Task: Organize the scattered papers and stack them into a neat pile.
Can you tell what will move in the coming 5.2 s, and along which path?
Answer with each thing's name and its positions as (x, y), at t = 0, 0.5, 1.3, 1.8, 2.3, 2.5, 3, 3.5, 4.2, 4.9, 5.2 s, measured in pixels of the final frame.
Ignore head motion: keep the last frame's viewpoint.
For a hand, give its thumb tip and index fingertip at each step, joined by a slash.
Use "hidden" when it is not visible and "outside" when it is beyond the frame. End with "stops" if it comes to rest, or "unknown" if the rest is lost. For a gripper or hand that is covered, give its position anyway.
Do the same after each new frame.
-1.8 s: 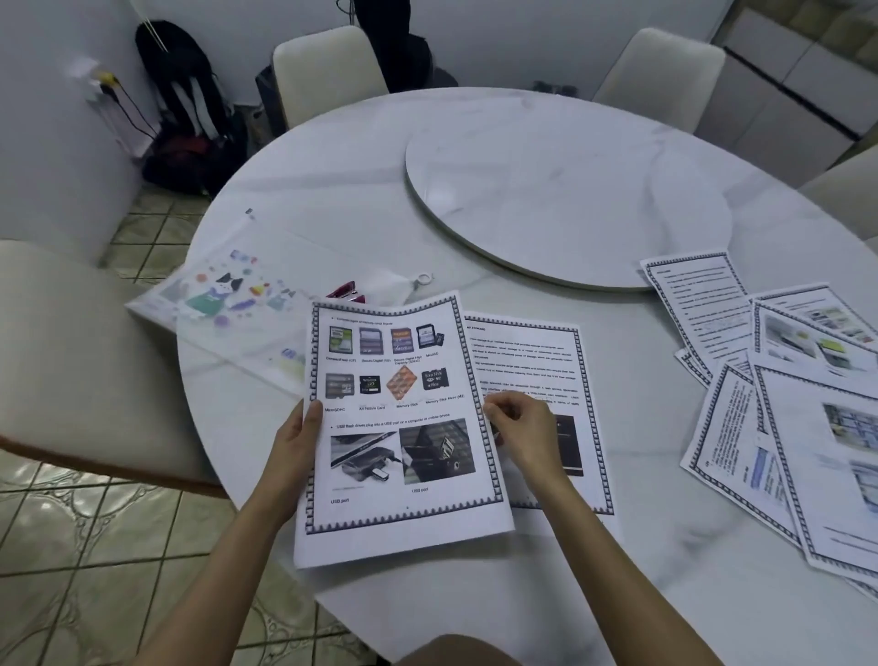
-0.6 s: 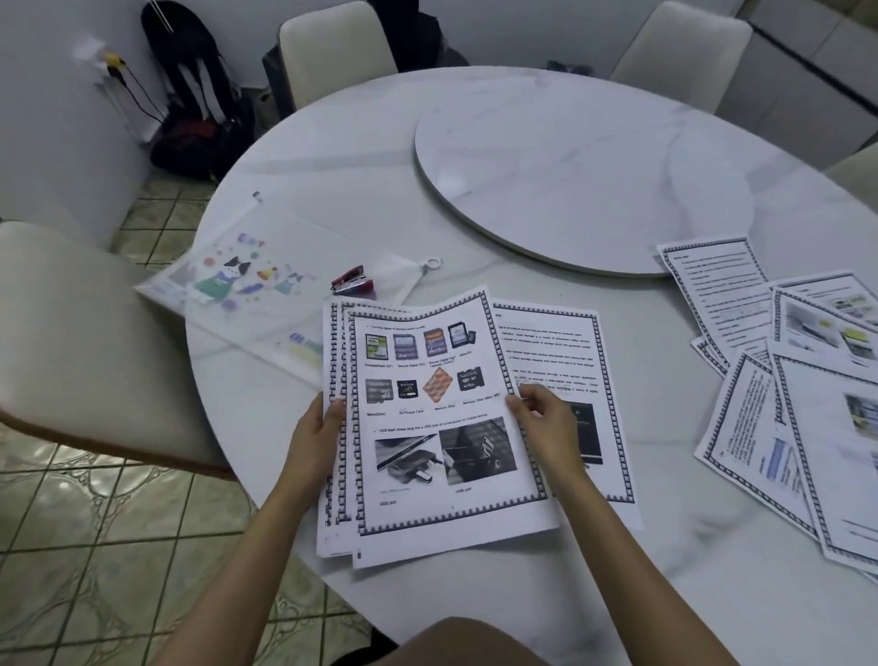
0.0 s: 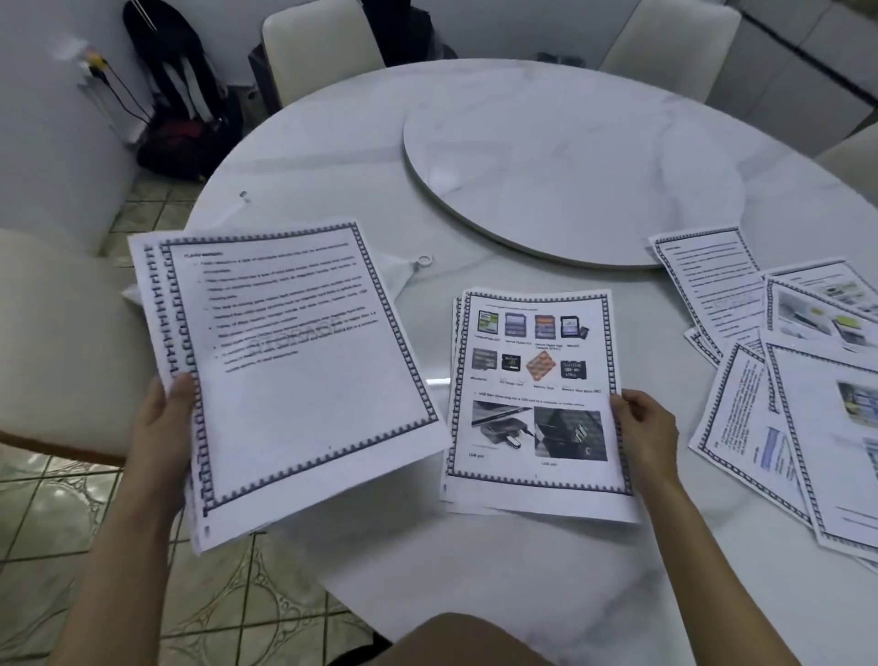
stack of printed pages: (285, 368) (377, 370) (351, 376) (290, 355) (383, 361) (411, 369) (418, 387) (341, 372) (371, 372) (394, 394) (395, 427)
half-filled bullet text page: (299, 364) (386, 369) (475, 374) (527, 396) (551, 402) (551, 402) (551, 402) hidden hidden hidden hidden
full bullet text page: hidden hidden (345, 372) (293, 354) (387, 361) (413, 368) (422, 387) (525, 373) (538, 405) stops
numbered list text page: hidden hidden hidden hidden hidden hidden hidden (344, 368) (375, 372) (395, 395) (396, 425)
left hand: (189, 369)/(205, 358) (277, 350)/(294, 340) (309, 353)/(334, 344) (190, 345)/(223, 340) (287, 341)/(315, 330) (314, 343)/(341, 334) (321, 358)/(352, 352) (248, 354)/(279, 351) (270, 356)/(302, 347) (285, 361)/(321, 356) (296, 383)/(332, 385)
right hand: (616, 394)/(608, 395) (605, 379)/(610, 364) (568, 363)/(560, 364) (608, 392)/(599, 391) (540, 352)/(539, 339) (507, 357)/(509, 338) (510, 367)/(510, 384) (604, 360)/(591, 369) (522, 361)/(530, 329) (477, 361)/(490, 361) (473, 377)/(474, 381)

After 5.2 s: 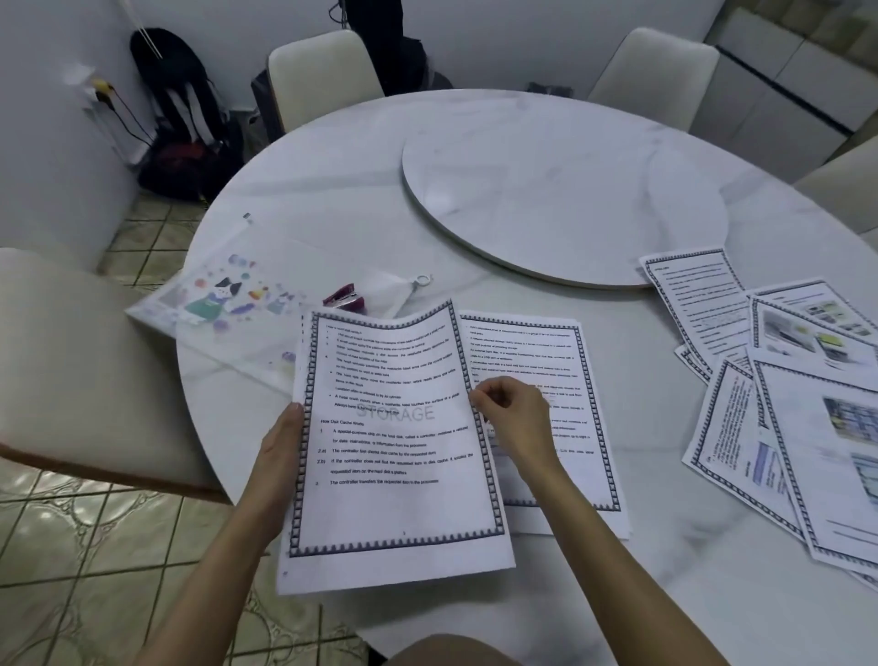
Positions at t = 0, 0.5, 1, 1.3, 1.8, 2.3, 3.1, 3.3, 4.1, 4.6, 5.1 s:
stack of printed pages: (395, 442) (388, 452) (340, 452) (292, 379) (377, 375) (419, 402) (400, 461) (398, 461) (335, 405) (322, 378) (365, 416)
numbered list text page: (398, 439) (395, 443) (454, 395) (511, 411) (552, 421) (552, 421) (552, 421) (552, 421) hidden hidden hidden
page with hard disk diagram: hidden hidden (346, 447) (294, 379) (379, 375) (426, 403) (426, 436) (421, 435) (524, 401) (537, 422) (537, 422)
page with paragraphs and two-column list: hidden hidden hidden hidden hidden hidden hidden hidden (348, 401) (333, 368) (413, 391)
left hand: (299, 399)/(333, 401) (301, 422)/(303, 418) (289, 428)/(288, 411) (197, 379)/(211, 366) (286, 369)/(297, 358) (326, 392)/(330, 366) (320, 434)/(327, 416) (321, 432)/(327, 414) (275, 410)/(267, 394) (235, 390)/(227, 363) (305, 411)/(301, 385)
right hand: (471, 393)/(472, 397) (460, 410)/(485, 427) (526, 372)/(523, 387) (583, 387)/(578, 393) (502, 372)/(514, 339) (504, 366)/(508, 371) (504, 395)/(496, 387) (484, 397)/(486, 393) (596, 378)/(595, 377) (572, 377)/(579, 366) (485, 375)/(506, 406)

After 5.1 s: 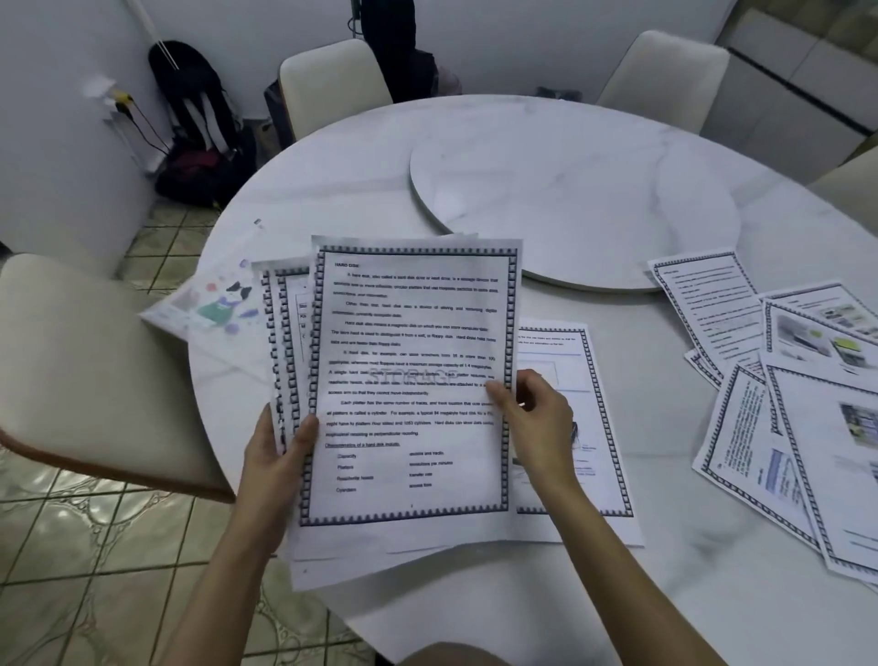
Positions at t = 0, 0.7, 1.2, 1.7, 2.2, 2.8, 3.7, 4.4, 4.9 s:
stack of printed pages: (370, 419) (327, 405) (333, 390) (375, 394) (364, 394) (348, 381) (454, 393) (525, 428) (524, 438)
page with paragraphs and two-column list: (412, 393) (519, 409) (532, 427) (556, 439) (556, 439) hidden hidden hidden hidden
page with storage terms table: hidden (338, 401) (345, 387) (399, 392) (423, 392) (538, 412) (578, 451) hidden hidden
left hand: (311, 413)/(307, 387) (247, 412)/(253, 396) (252, 396)/(256, 378) (309, 389)/(313, 373) (307, 381)/(321, 368) (254, 386)/(266, 368) (352, 396)/(368, 389) (390, 416)/(403, 410) (441, 401)/(443, 401)
right hand: (490, 379)/(511, 410) (601, 384)/(593, 382) (610, 396)/(606, 398) (556, 367)/(560, 359) (511, 355)/(511, 370) (597, 364)/(593, 368) (533, 358)/(526, 360) (602, 394)/(619, 381) (581, 418)/(604, 423)

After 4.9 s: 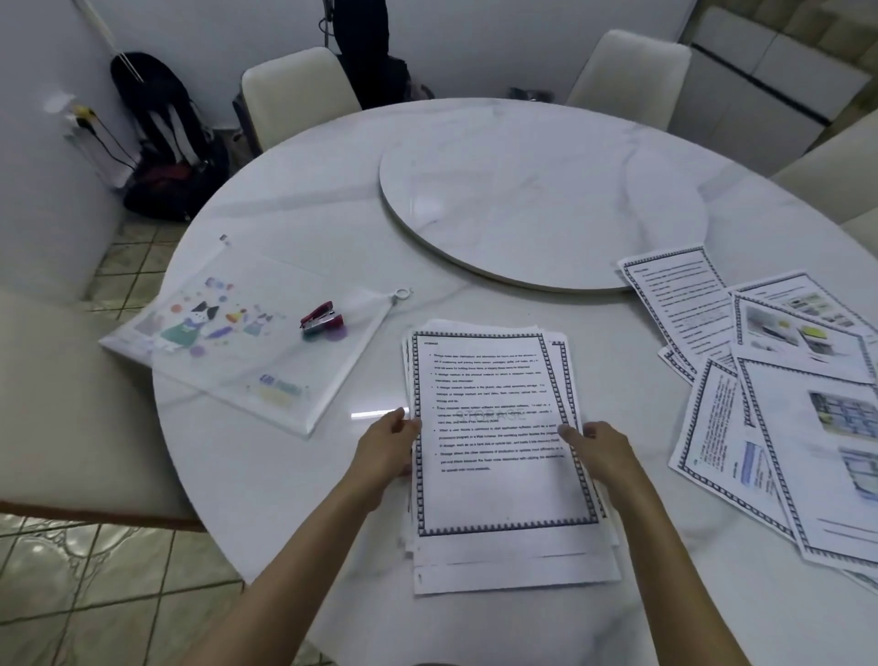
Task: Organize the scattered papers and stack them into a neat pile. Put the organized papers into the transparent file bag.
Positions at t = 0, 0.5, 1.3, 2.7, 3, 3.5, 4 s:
stack of printed pages: (502, 446) (491, 447) (518, 348) (458, 449) stops
left hand: (415, 414)/(418, 414) (422, 408)/(424, 393) (436, 354)/(435, 329) (407, 449)/(406, 403) (445, 445)/(443, 399) (653, 455)/(643, 418) (788, 482)/(763, 440)
right hand: (557, 423)/(581, 426) (557, 419)/(544, 412) (591, 373)/(583, 381) (613, 464)/(600, 449) (656, 451)/(645, 437) (851, 448)/(832, 434) outside

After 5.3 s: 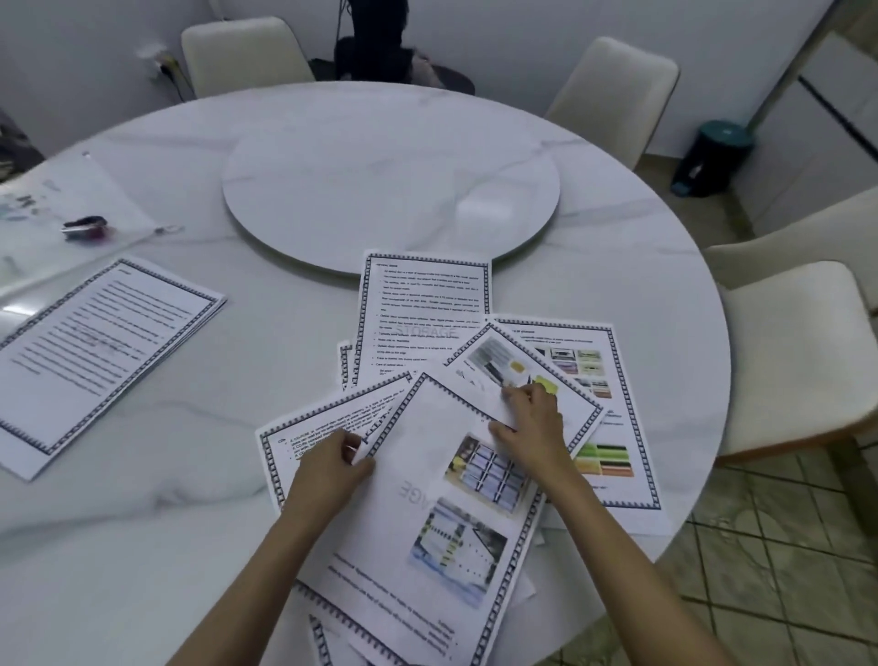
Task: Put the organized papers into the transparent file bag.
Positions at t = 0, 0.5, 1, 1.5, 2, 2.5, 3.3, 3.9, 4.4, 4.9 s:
page with two blue photos: (425, 522) (422, 490) (418, 370) (427, 401) (423, 408) (308, 426) (154, 473) stops
page with card reader pictures: (521, 384) (544, 407) (493, 511) (493, 511) (431, 548) (450, 496) (415, 444) (353, 508) (308, 399) (318, 385)
left hand: (370, 456)/(364, 441) (397, 401)/(401, 386) (299, 380)/(285, 345) (354, 426)/(343, 406) (355, 432)/(360, 444) (223, 449)/(231, 455) (178, 429)/(182, 400) (296, 384)/(304, 379) (181, 396)/(185, 390) (217, 443)/(223, 429)
right hand: (493, 417)/(504, 386) (430, 375)/(420, 347) (500, 346)/(497, 352) (499, 405)/(500, 396) (502, 410)/(493, 409) (516, 397)/(508, 400) (493, 337)/(480, 345) (358, 375)/(353, 365) (473, 398)/(499, 373) (390, 407)/(401, 384)

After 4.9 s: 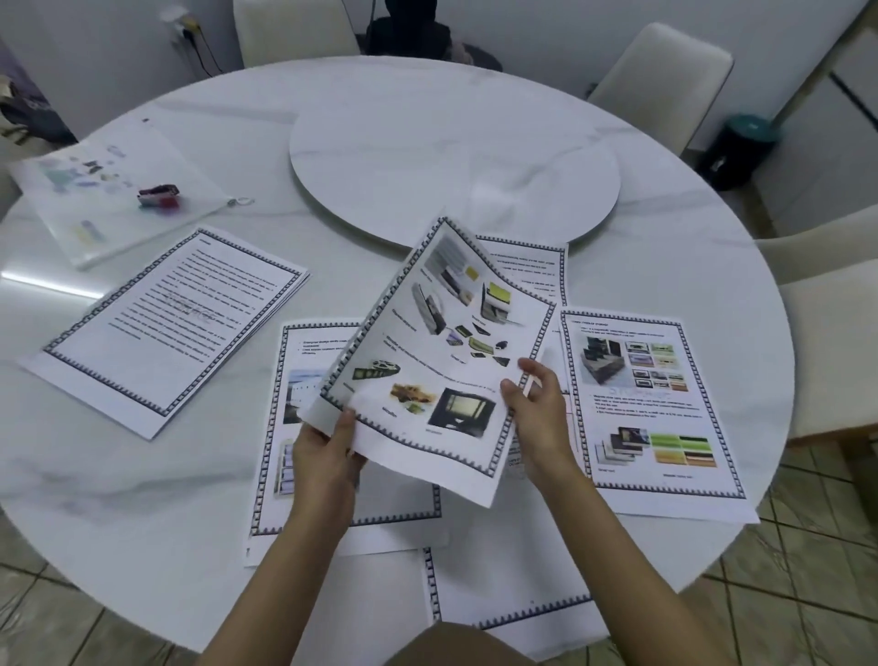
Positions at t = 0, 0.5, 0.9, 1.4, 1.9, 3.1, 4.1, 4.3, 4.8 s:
page with two blue photos: (336, 439) (336, 439) (271, 424) hidden hidden hidden hidden hidden hidden
page with card reader pictures: (442, 357) (405, 406) (359, 413) (329, 418) (338, 427) stops
page with blue-header table: (501, 522) (501, 522) (501, 522) (501, 522) (501, 522) (553, 422) (464, 414) (441, 429) (399, 428)
left hand: (346, 409)/(348, 396) (275, 438)/(269, 417) (290, 420)/(262, 407) (272, 412)/(241, 405) (259, 409)/(252, 408) (397, 400)/(398, 383) (391, 417)/(390, 397) (378, 423)/(368, 403) (311, 416)/(315, 397)
right hand: (500, 381)/(511, 360) (470, 394)/(484, 362) (447, 401)/(451, 375) (422, 400)/(420, 381) (491, 401)/(503, 384) (623, 373)/(616, 372) (590, 399)/(584, 393) (602, 413)/(597, 406) (670, 431)/(672, 426)

